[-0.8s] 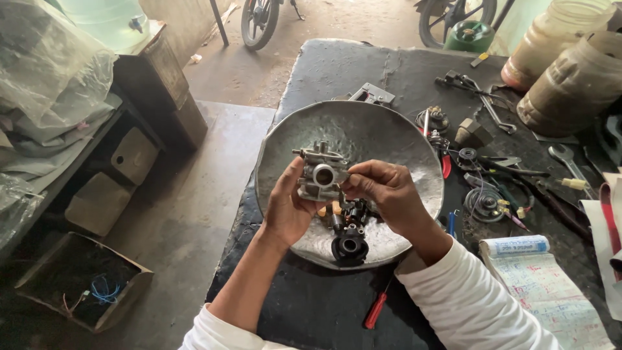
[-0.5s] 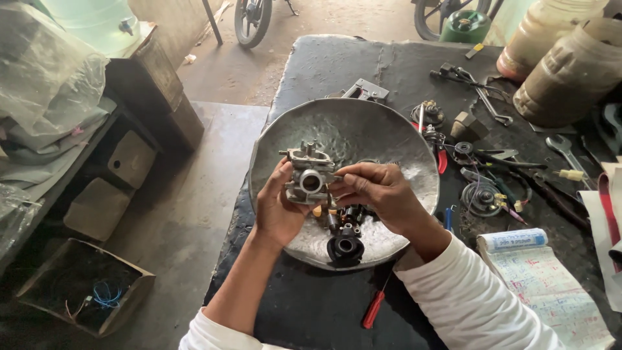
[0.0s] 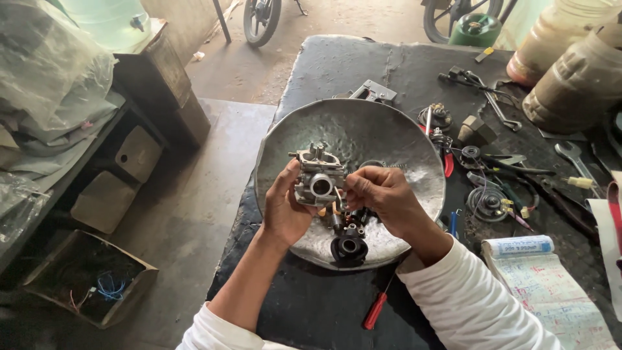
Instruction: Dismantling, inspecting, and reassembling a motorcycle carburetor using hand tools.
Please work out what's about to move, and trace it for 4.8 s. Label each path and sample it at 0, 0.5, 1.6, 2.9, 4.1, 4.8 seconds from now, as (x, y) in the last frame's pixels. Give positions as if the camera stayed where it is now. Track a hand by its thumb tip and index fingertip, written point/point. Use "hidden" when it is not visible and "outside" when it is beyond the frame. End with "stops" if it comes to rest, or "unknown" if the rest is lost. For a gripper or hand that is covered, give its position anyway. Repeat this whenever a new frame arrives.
silver metal carburetor body: (319, 179) (318, 178) (321, 174) (302, 164) (325, 177) (322, 175)
left hand: (294, 163)/(313, 158) (292, 160)/(315, 161) (297, 167)/(316, 159) (323, 185)/(290, 140) (340, 199)/(311, 147) (338, 195)/(303, 144)
right hand: (354, 178)/(347, 185) (353, 173)/(348, 190) (356, 174)/(349, 180) (361, 162)/(356, 161) (346, 191)/(344, 182) (354, 183)/(354, 174)

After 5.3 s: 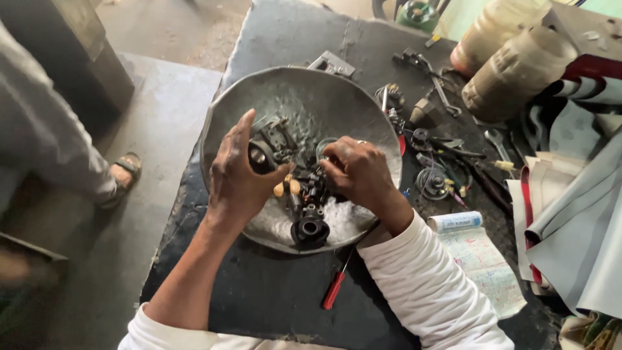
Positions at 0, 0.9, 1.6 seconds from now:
right hand: (323, 163)/(326, 155) (349, 147)/(348, 148) (355, 144)/(352, 140)

